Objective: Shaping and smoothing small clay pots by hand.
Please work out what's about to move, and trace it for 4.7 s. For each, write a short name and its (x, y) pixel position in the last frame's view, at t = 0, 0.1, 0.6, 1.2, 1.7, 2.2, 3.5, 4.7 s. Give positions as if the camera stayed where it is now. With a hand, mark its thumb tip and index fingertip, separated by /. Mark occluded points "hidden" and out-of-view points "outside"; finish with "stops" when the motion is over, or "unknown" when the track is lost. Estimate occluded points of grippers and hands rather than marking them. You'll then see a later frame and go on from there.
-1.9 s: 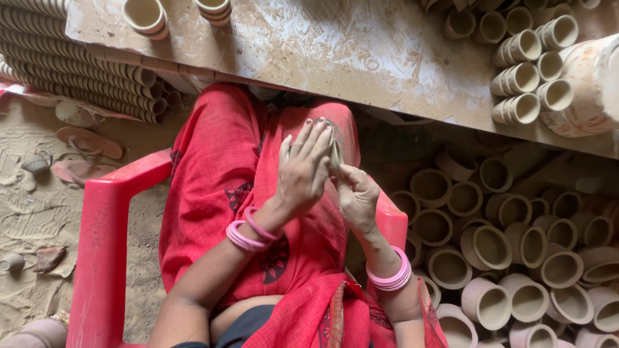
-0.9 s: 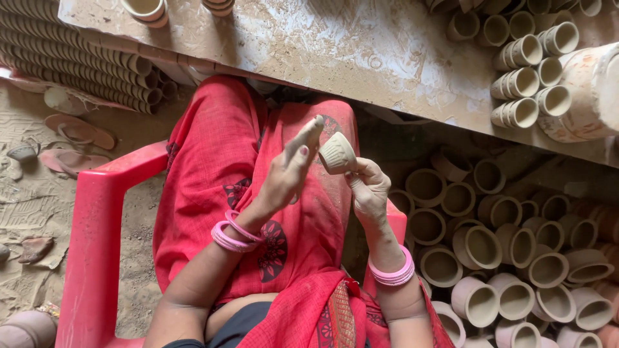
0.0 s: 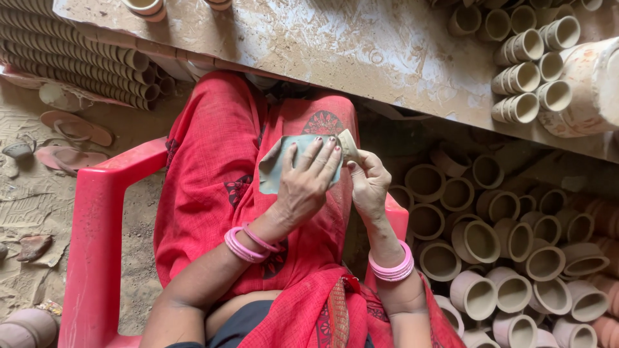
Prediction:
small ribbed clay pot: (347, 147) (344, 148) (320, 161) (325, 161) hidden hidden hidden hidden
grey-green sandpaper sheet: (288, 162) (282, 159) (261, 161) (308, 190) (291, 152) (280, 162) hidden hidden
left hand: (333, 173)/(336, 146) (332, 167)/(334, 140) (299, 150)/(310, 130) (306, 148)/(323, 146) (332, 171)/(327, 133) (336, 163)/(336, 125) (345, 169)/(351, 133) (328, 147)/(333, 110)
right hand: (349, 161)/(348, 152) (346, 162)/(346, 153) (335, 171)/(332, 162) (319, 185)/(325, 155) (329, 176)/(327, 162) (325, 184)/(319, 175) (328, 177)/(323, 173) (323, 179)/(320, 167)

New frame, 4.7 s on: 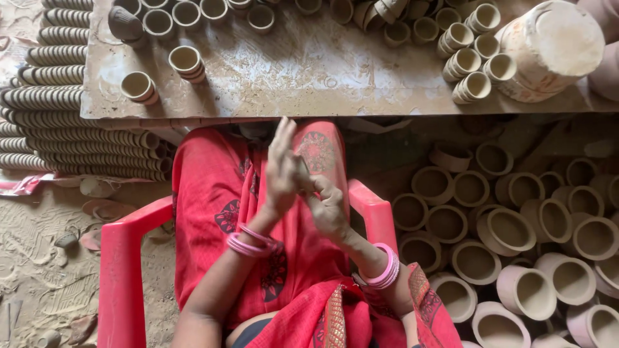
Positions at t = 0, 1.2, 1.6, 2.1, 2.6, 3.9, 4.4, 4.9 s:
small ribbed clay pot: hidden (327, 168) (307, 167) (308, 171) (308, 174) hidden (293, 180) hidden
grey-green sandpaper sheet: hidden (283, 164) (283, 156) (270, 173) hidden (264, 182) (292, 161) (267, 179)
left hand: (294, 157)/(291, 128) (275, 158)/(285, 140) (278, 158)/(292, 138) (313, 169)/(300, 139) (295, 151)/(290, 125) (303, 172)/(301, 145) (278, 160)/(298, 146) (309, 186)/(304, 152)
right hand: (305, 188)/(300, 179) (345, 153)/(324, 153) (318, 176)/(309, 164) (323, 188)/(318, 184) (315, 191)/(307, 180) (312, 202)/(306, 194) (298, 200)/(291, 186) (310, 195)/(304, 183)

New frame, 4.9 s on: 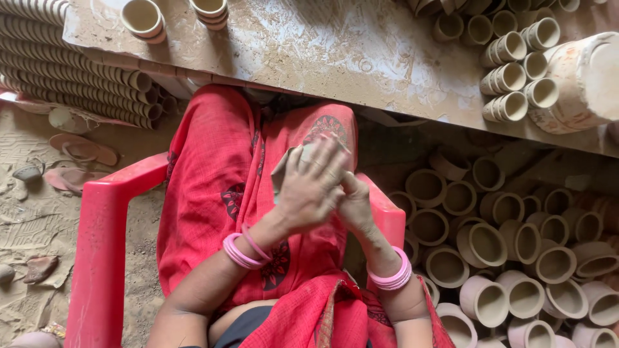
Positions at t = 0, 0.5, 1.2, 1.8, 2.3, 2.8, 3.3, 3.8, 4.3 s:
small ribbed clay pot: hidden hidden hidden (327, 166) (324, 165) (322, 164) (343, 172) (367, 182) (337, 179)
grey-green sandpaper sheet: (287, 166) (288, 175) (288, 161) (288, 149) (284, 180) (304, 180) (320, 182) (314, 192) (308, 202)
left hand: (334, 183)/(336, 144) (337, 171)/(341, 138) (317, 162)/(322, 130) (281, 136)/(297, 118) (316, 164)/(313, 125) (297, 147)/(321, 137) (311, 171)/(322, 148) (311, 177)/(317, 145) (324, 207)/(337, 187)
right hand: (325, 188)/(322, 174) (331, 193)/(327, 183) (323, 192)/(322, 181) (332, 188)/(329, 168) (341, 178)/(332, 165) (343, 160)/(333, 153) (350, 165)/(341, 156) (386, 157)/(352, 168) (353, 169)/(337, 160)

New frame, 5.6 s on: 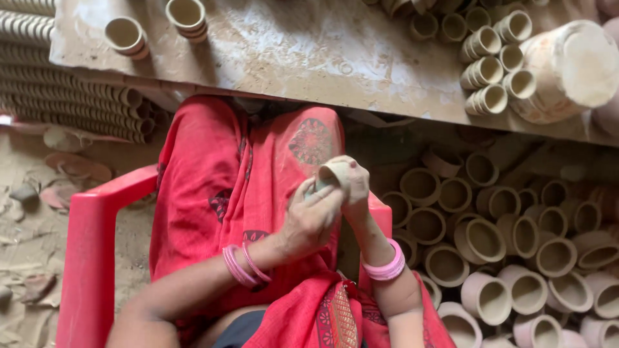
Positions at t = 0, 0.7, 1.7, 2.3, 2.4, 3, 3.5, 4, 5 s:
small ribbed clay pot: (335, 178) hidden hidden hidden (325, 186) (340, 188) (352, 189) (355, 179) (351, 174)
grey-green sandpaper sheet: (317, 195) (291, 198) (288, 178) (302, 183) (304, 183) (322, 180) (307, 183) (300, 174) (305, 180)
left hand: (328, 199)/(334, 186) (333, 246)/(364, 227) (335, 225)/(353, 215) (341, 228)/(361, 216) (340, 211)/(353, 195) (367, 190)/(383, 164) (306, 147)/(319, 140) (298, 168)/(304, 144) (351, 203)/(355, 181)
right hand: (348, 167)/(329, 163) (348, 175)/(340, 172) (315, 188)/(309, 187) (298, 197)/(297, 184) (296, 198)/(293, 186) (339, 189)/(342, 175) (370, 171)/(339, 178) (374, 157)/(337, 172) (370, 159)/(350, 159)

